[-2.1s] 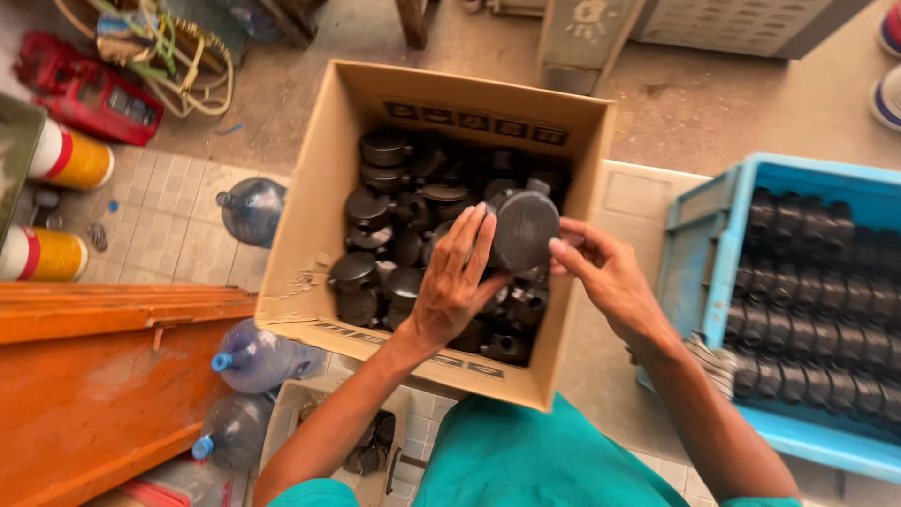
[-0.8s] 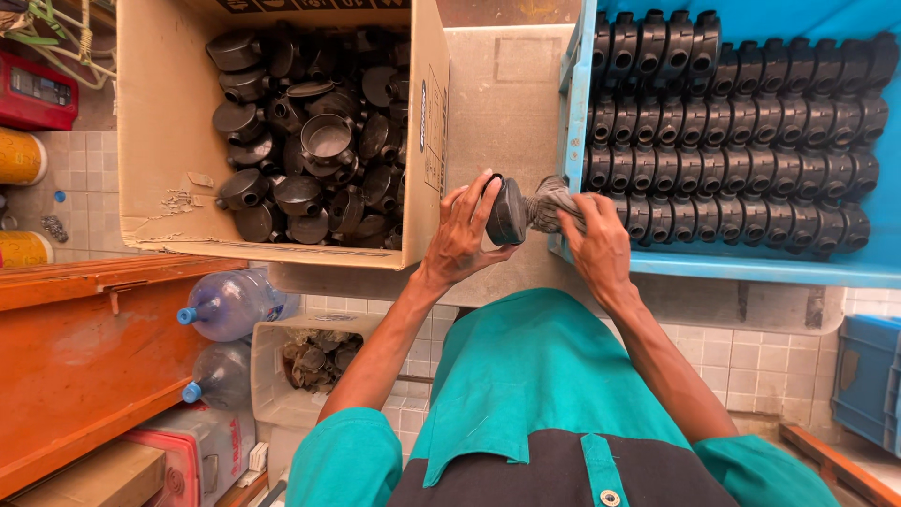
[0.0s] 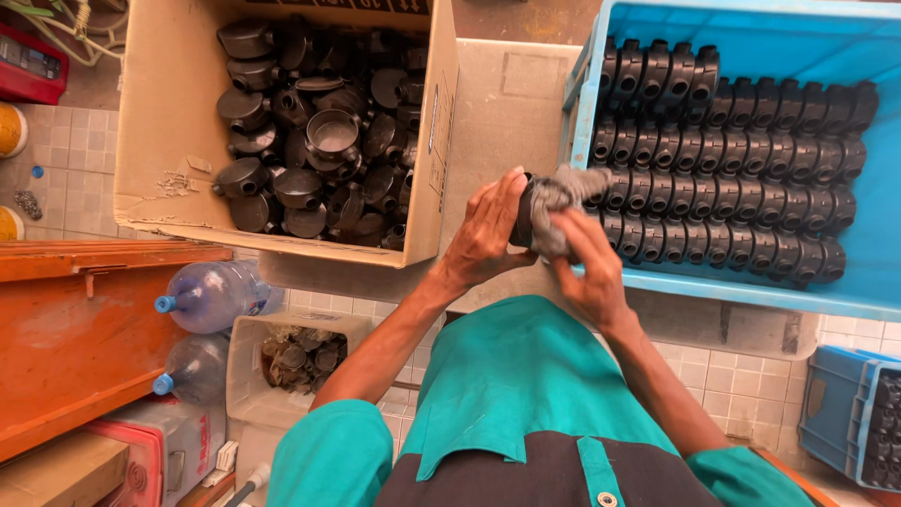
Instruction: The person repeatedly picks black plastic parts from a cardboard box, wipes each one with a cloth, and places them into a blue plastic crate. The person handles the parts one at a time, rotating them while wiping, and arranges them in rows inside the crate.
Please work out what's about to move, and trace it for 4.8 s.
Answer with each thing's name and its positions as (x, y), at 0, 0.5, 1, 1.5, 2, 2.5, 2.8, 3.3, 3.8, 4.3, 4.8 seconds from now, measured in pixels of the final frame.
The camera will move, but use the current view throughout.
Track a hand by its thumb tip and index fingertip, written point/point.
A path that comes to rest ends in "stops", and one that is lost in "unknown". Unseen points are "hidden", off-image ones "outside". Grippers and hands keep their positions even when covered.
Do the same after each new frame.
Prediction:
round black plastic part: (524, 211) (529, 202) (537, 210) (548, 208) (556, 213) (545, 229) (525, 211) (532, 197) (527, 210) (527, 204) (543, 200)
grey striped cloth: (560, 206) (561, 203) (581, 185) (576, 195) (575, 205) (521, 283) (577, 210) (566, 191) (569, 171) (564, 196) (582, 217)
left hand: (539, 238)/(526, 179) (538, 226)/(527, 169) (556, 238)/(528, 173) (558, 240)/(538, 171) (571, 244)/(550, 164) (552, 281)/(540, 174) (529, 252)/(512, 166) (532, 228)/(533, 154) (540, 237)/(529, 163) (539, 237)/(525, 161) (555, 233)/(528, 152)
right hand: (546, 247)/(552, 217) (551, 230)/(560, 206) (560, 202)/(575, 179) (528, 241)/(589, 174) (528, 247)/(574, 173) (570, 233)/(547, 198) (573, 208)/(589, 176) (552, 223)/(566, 185) (547, 207)/(558, 176) (558, 211)/(564, 181) (531, 232)/(580, 187)

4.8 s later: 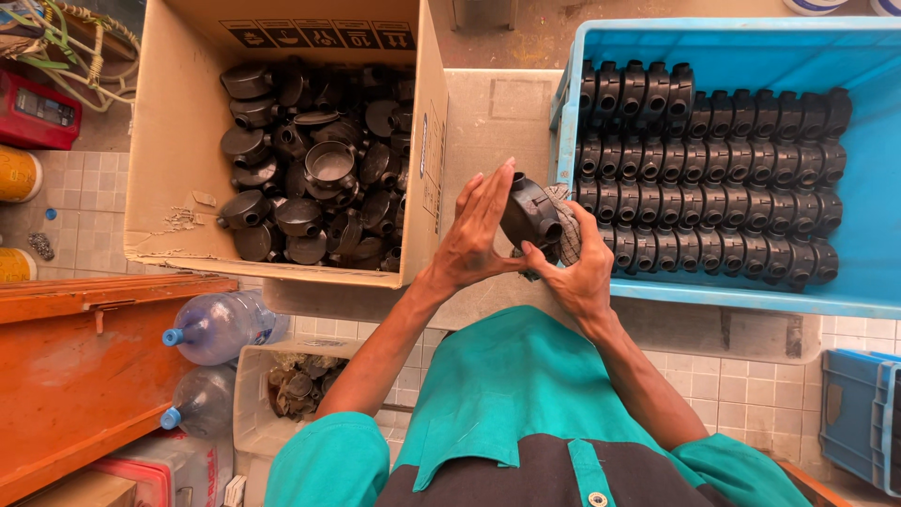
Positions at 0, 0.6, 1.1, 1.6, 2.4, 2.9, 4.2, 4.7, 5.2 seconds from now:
round black plastic part: (531, 214) (529, 213) (529, 215) (534, 220) (538, 210) (535, 205) (546, 202) (535, 183) (542, 195)
grey striped cloth: (565, 228) (569, 236) (576, 197) (582, 207) (587, 210) (583, 210) (599, 218) (581, 195) (590, 200)
left hand: (544, 245)/(512, 170) (539, 249)/(503, 167) (546, 247)/(521, 173) (535, 250)/(543, 180) (554, 243)/(537, 166) (538, 234)/(559, 187) (523, 229)/(573, 186) (545, 210)/(536, 150) (566, 237)/(537, 160)
right hand: (522, 245)/(566, 200) (533, 242)/(568, 196) (550, 229)/(564, 199) (557, 227)/(568, 203) (556, 231)/(581, 183) (566, 200)/(570, 166) (557, 220)/(590, 180) (556, 222)/(583, 185) (554, 229)/(583, 195)

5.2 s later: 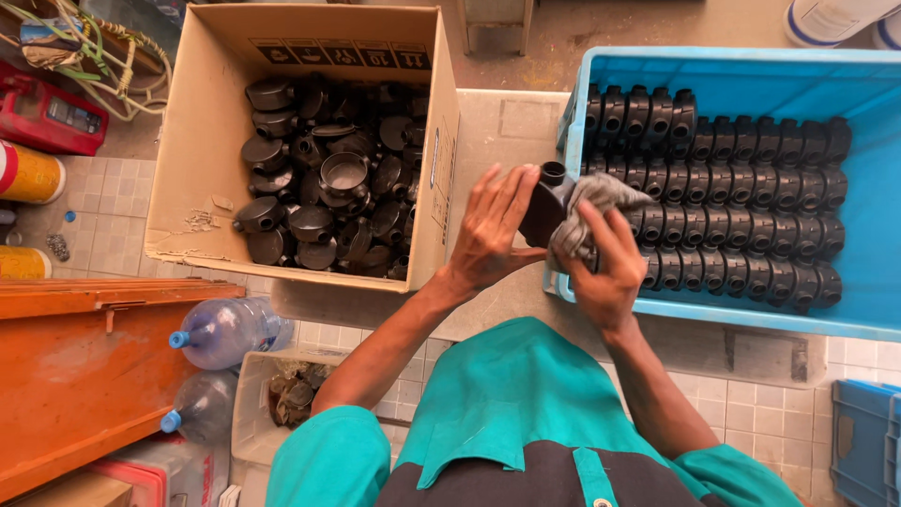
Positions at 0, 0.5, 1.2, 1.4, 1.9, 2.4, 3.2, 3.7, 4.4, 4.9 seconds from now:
round black plastic part: (545, 206) (545, 200) (555, 193) (554, 193) (546, 194) (550, 200) (550, 201) (542, 196) (523, 203) (537, 217)
grey striped cloth: (591, 211) (590, 209) (587, 234) (582, 242) (594, 208) (603, 209) (587, 238) (600, 180) (565, 224) (563, 229)
left hand: (568, 247)/(540, 172) (536, 225)/(552, 167) (552, 210)/(561, 169) (544, 210)/(558, 164) (546, 222)/(545, 161) (550, 227)/(543, 168) (565, 236)/(543, 158) (558, 232)/(556, 161) (532, 223)/(533, 186) (546, 239)/(543, 202)
right hand: (556, 239)/(584, 206) (558, 242)/(579, 213) (568, 232)/(602, 208) (578, 237)/(607, 213) (565, 227)/(579, 200) (573, 218)/(604, 186) (571, 248)/(591, 197) (564, 226)/(565, 204) (543, 277)/(540, 244) (541, 251)/(571, 208)

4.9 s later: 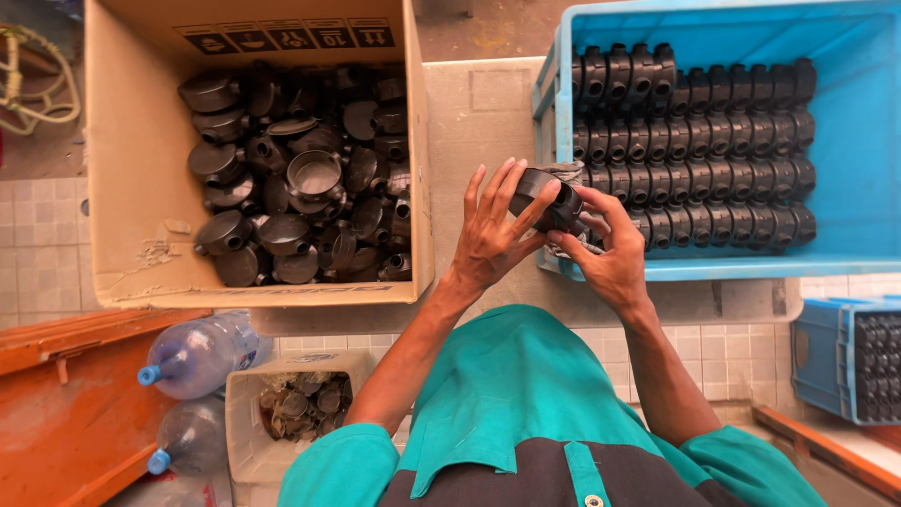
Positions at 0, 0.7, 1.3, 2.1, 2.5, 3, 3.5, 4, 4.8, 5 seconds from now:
round black plastic part: (546, 201) (716, 180) (731, 156) (712, 72) (705, 63) (692, 71) (694, 75) (689, 79) (672, 70) (672, 70)
left hand: (556, 223)/(558, 187) (695, 217)/(699, 177) (732, 187)/(720, 132) (663, 107)/(679, 65) (650, 117)/(653, 61) (644, 115)/(657, 59) (645, 115)/(672, 51) (642, 120)/(660, 62) (547, 177)/(514, 120) (373, 184)/(318, 136)
right hand: (552, 236)/(579, 187) (713, 193)/(726, 139) (757, 163)/(729, 158) (691, 96)/(721, 51) (703, 69)/(704, 62) (671, 102)/(700, 58) (665, 111)/(704, 59) (671, 119)/(707, 61) (594, 139)/(595, 90) (426, 162)/(415, 119)

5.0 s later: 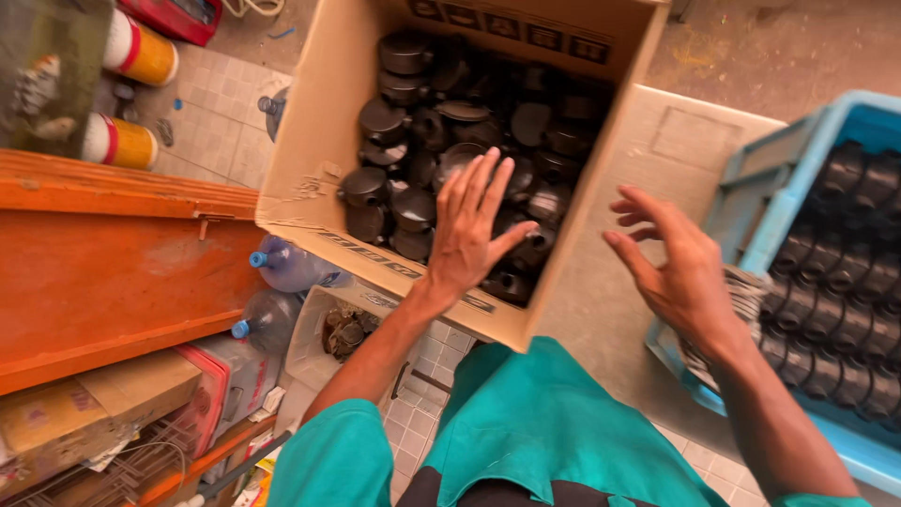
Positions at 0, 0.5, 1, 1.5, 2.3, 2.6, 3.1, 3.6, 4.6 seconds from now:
round black plastic part: (404, 54) (404, 54) (404, 47) (518, 202) (660, 315) (649, 308) (669, 313) (667, 326) (707, 332)
grey striped cloth: (735, 313) (735, 313) (735, 313) (735, 313) (705, 309) (699, 328) (696, 320) (716, 313) (704, 372)
left hand: (536, 226)/(507, 162) (424, 109)/(390, 47) (431, 109)/(388, 51) (520, 255)/(476, 173) (653, 352)/(663, 288) (648, 345)/(656, 281) (677, 345)/(689, 297) (696, 356)/(691, 309) (699, 392)/(713, 295)
right hand: (608, 237)/(620, 189) (397, 88)/(422, 45) (403, 64)/(448, 40) (529, 223)/(528, 210) (708, 306)/(739, 285) (717, 334)/(749, 303) (692, 324)/(703, 301) (698, 334)/(708, 318) (728, 348)/(707, 312)

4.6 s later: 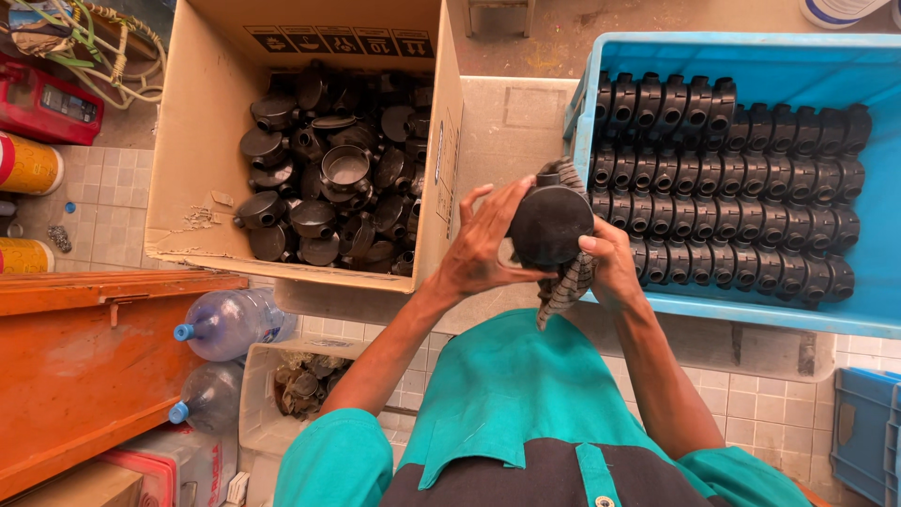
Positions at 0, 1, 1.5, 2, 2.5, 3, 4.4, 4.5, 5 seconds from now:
round black plastic part: (550, 227) (537, 226) (525, 219) (538, 220) (546, 219) (539, 222) (540, 213) (545, 217) (535, 207)
grey striped cloth: (569, 268) (555, 227) (548, 229) (555, 238) (566, 255) (564, 228) (570, 257) (568, 281) (568, 224)
left hand: (560, 276)/(530, 186) (557, 265)/(540, 201) (548, 258)/(523, 188) (560, 280)/(536, 186) (546, 242)/(537, 175) (551, 252)/(543, 193) (561, 279)/(525, 161) (552, 281)/(539, 171) (554, 251)/(529, 164)
right hand: (575, 239)/(557, 219) (563, 206)/(561, 191) (550, 248)/(551, 234) (517, 264)/(563, 204) (545, 241)/(569, 203) (554, 251)/(553, 225) (557, 238)/(567, 203) (560, 234)/(569, 201) (553, 253)/(548, 221)

